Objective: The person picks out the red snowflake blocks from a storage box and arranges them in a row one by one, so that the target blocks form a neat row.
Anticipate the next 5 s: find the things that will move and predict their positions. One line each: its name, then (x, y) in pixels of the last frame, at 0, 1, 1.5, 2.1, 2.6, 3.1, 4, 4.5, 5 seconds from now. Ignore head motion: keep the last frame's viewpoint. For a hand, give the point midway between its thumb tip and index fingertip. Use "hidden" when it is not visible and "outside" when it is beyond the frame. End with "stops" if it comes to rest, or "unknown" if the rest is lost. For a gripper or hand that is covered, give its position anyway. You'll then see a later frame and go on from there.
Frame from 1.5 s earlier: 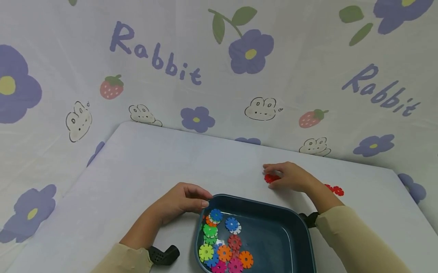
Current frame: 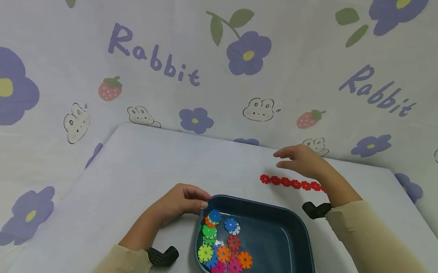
red snowflake block: (234, 243) (234, 243) (233, 241) (227, 236) (222, 239) (220, 239) (218, 237) (218, 238) (233, 220)
right hand: (273, 160) (231, 229) (234, 233) (227, 231) (224, 232) (223, 230) (221, 227) (220, 225) (232, 209)

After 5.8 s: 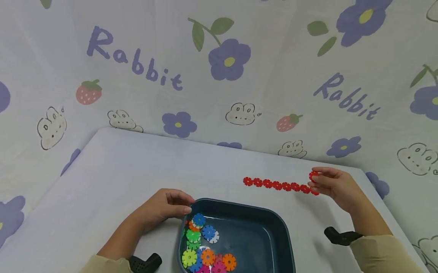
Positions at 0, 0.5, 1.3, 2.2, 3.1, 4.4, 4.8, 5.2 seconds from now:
red snowflake block: (314, 177) (323, 187) stops
red snowflake block: (219, 259) (219, 259) (219, 259) (219, 259) (219, 259) (225, 241) (228, 242) (227, 244)
right hand: (307, 169) (317, 178) (319, 182) (315, 176) (224, 237) (224, 239) (225, 239) (224, 242)

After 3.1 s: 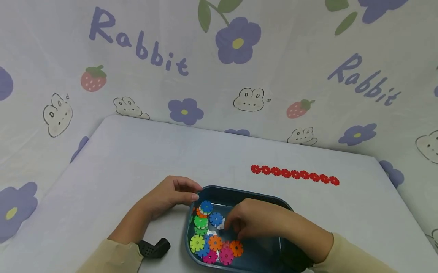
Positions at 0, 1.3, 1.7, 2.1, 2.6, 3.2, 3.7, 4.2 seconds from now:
red snowflake block: (227, 245) (232, 229) (235, 230) (235, 232) (232, 224) (229, 219) (228, 212) (245, 198)
right hand: (232, 226) (231, 227) (232, 228) (232, 230) (227, 224) (224, 214) (223, 208) (241, 194)

